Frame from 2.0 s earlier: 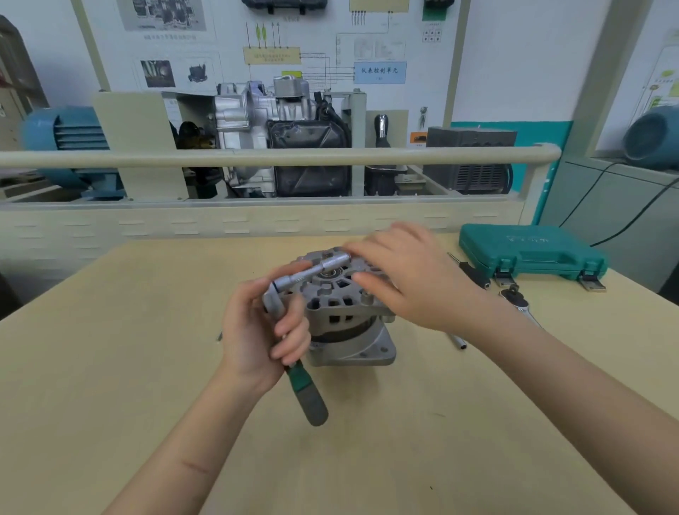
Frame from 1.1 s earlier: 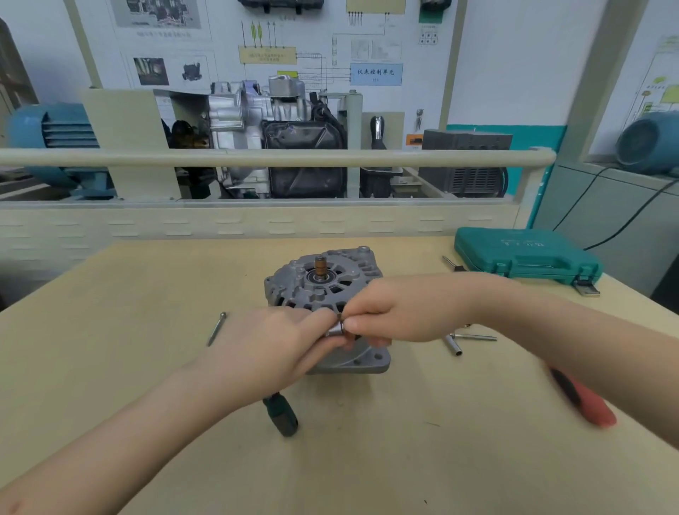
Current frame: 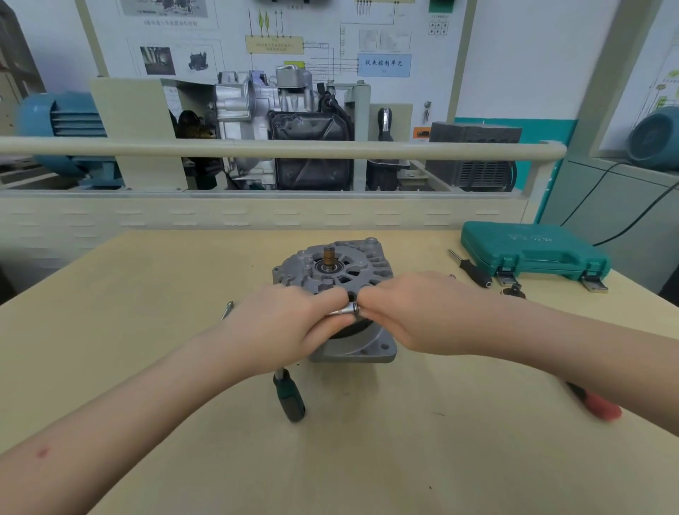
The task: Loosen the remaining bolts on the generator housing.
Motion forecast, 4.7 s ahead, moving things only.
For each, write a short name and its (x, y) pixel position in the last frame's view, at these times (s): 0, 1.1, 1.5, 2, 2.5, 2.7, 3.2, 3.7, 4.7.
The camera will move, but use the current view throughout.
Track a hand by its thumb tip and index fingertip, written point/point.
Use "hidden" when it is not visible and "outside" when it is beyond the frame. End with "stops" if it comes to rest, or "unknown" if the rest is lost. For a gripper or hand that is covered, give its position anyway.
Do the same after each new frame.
green-handled ratchet wrench with socket: (280, 374) (297, 345) (293, 348) (297, 350) (298, 360) (299, 367) (300, 369) (291, 368) (285, 388)
left hand: (357, 312)/(331, 310) (363, 264)/(360, 282) (361, 275)/(355, 286) (363, 276)/(352, 273) (360, 296)/(334, 306) (361, 306)/(337, 316) (371, 305)/(356, 298) (355, 293)/(336, 297) (364, 311)/(335, 326)
right hand: (364, 305)/(376, 312) (361, 261)/(371, 272) (361, 271)/(372, 282) (360, 279)/(374, 288) (360, 290)/(369, 300) (362, 299)/(374, 324) (364, 298)/(387, 315) (368, 290)/(376, 298) (376, 306)/(384, 308)

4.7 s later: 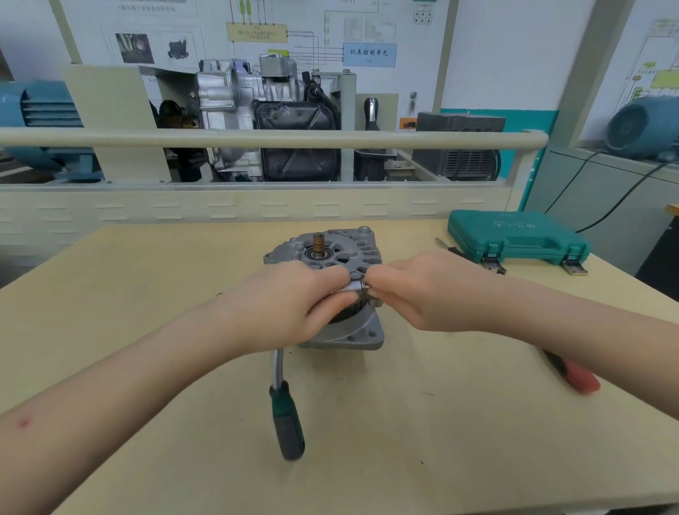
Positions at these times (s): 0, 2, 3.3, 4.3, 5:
green-handled ratchet wrench with socket: (278, 372) (299, 413) (400, 424) (424, 294) (416, 296)
long silver bolt: hidden (556, 214) (472, 313) stops
left hand: (355, 293)/(326, 308) (348, 308)/(343, 350) (373, 305)/(371, 333) (268, 231)/(290, 243) (234, 235)/(265, 251)
right hand: (366, 289)/(374, 291) (599, 173)/(577, 188) (418, 332)/(418, 336) (385, 266)/(397, 280) (394, 255)/(384, 261)

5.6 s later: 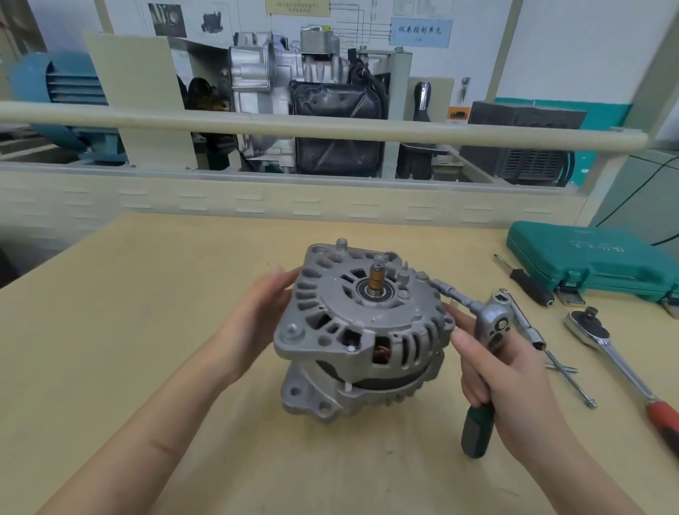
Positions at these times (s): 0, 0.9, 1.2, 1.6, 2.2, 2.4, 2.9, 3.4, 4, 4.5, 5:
green-handled ratchet wrench with socket: (487, 361) (509, 263) (478, 256) (405, 252) (382, 261) (379, 263) (400, 263) (459, 273) (363, 251) (379, 247) (376, 251)
left hand: (302, 275)/(323, 285) (318, 248)/(330, 254) (312, 258)/(326, 256) (310, 259)/(321, 260) (306, 259)/(315, 256) (308, 260)/(307, 260) (395, 365)/(397, 295) (390, 358)/(383, 316) (367, 333)/(341, 335) (351, 337)/(352, 331) (351, 337)/(360, 324)
right hand: (452, 339)/(443, 337) (475, 260)/(455, 264) (450, 260)/(432, 265) (366, 271)/(402, 269) (341, 287)/(379, 277) (355, 292)/(372, 282) (340, 290)/(388, 285) (341, 263)/(387, 282) (286, 273)/(337, 281) (351, 279)/(304, 265) (341, 289)/(332, 286)

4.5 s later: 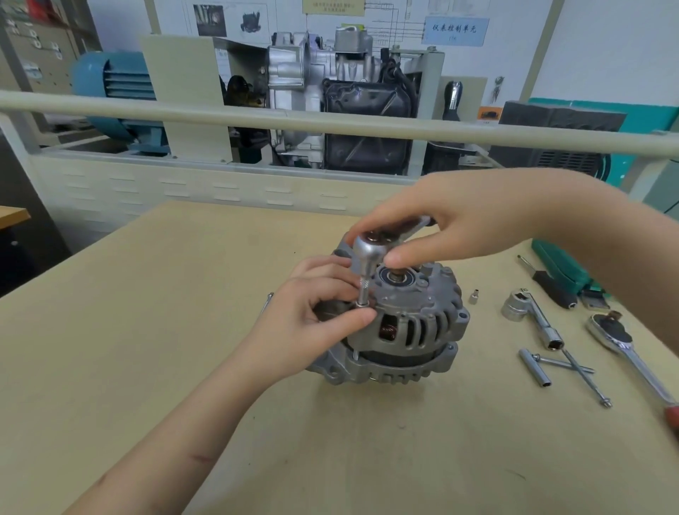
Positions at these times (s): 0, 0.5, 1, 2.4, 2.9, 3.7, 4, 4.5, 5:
green-handled ratchet wrench with socket: (403, 231) (401, 235) (408, 227) (391, 239) (358, 212) (440, 255) (376, 214) (375, 218) (376, 223)
left hand: (373, 314)/(374, 309) (374, 313)/(382, 304) (375, 313)/(379, 308) (343, 278)/(335, 256) (324, 268)/(334, 256) (354, 294)/(353, 294) (353, 295)/(364, 276) (351, 295)/(362, 279) (352, 294)/(356, 282)
right hand: (377, 257)/(335, 246) (368, 265)/(359, 266) (372, 266)/(347, 253) (328, 251)/(340, 253) (311, 228)/(321, 240) (329, 252)/(365, 241) (339, 249)/(336, 245) (336, 249)/(336, 241) (330, 248)/(342, 239)

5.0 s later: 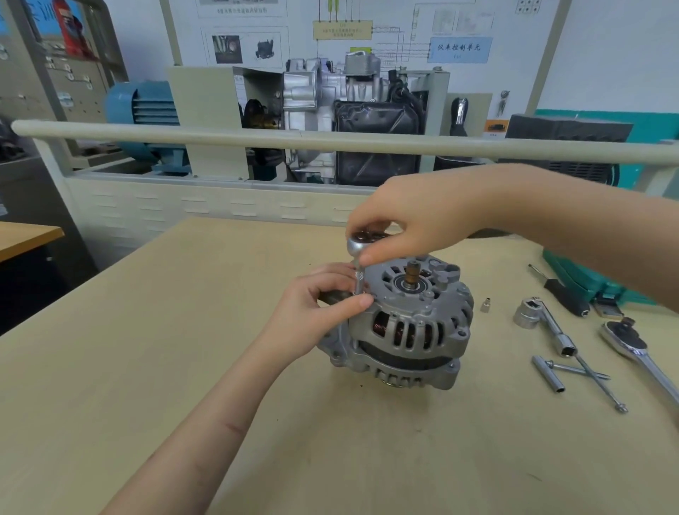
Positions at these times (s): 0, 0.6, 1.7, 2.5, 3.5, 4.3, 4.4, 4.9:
green-handled ratchet wrench with socket: (390, 236) (414, 242) (386, 232) (385, 233) (386, 235) (430, 264) (425, 240) (405, 232)
left hand: (369, 301)/(372, 290) (368, 299)/(365, 296) (365, 299)/(368, 297) (366, 299)/(373, 293) (370, 301)/(358, 305) (371, 299)/(344, 299) (370, 299)/(352, 302) (372, 297)/(359, 298)
right hand: (349, 259)/(359, 251) (337, 253)/(352, 246) (345, 254)/(360, 246) (351, 257)/(361, 248) (353, 253)/(373, 253) (334, 253)/(377, 242) (343, 251)/(369, 244) (352, 247)/(367, 242)

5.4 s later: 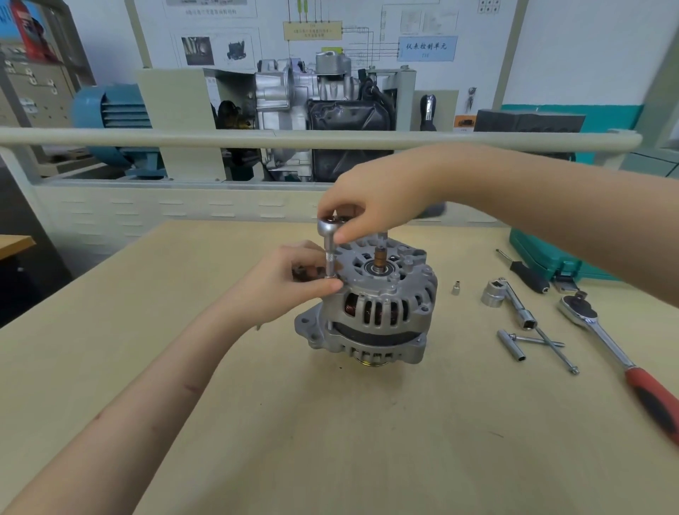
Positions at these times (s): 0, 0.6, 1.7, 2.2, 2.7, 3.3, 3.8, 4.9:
green-handled ratchet wrench with socket: (366, 219) (353, 220) (399, 244) (397, 239) (393, 244) (348, 216) (347, 211) (392, 236)
left hand: (342, 284)/(340, 282) (340, 283)/(336, 285) (340, 277)/(326, 281) (340, 280)/(328, 285) (343, 274)/(323, 282) (340, 281)/(339, 278) (335, 273)/(335, 274) (338, 273)/(325, 276)
right hand: (321, 234)/(325, 230) (319, 235)/(331, 227) (312, 236)/(353, 227) (306, 234)/(340, 226) (304, 233)/(353, 226) (318, 230)/(326, 226) (319, 225)/(310, 222) (306, 226)/(348, 223)

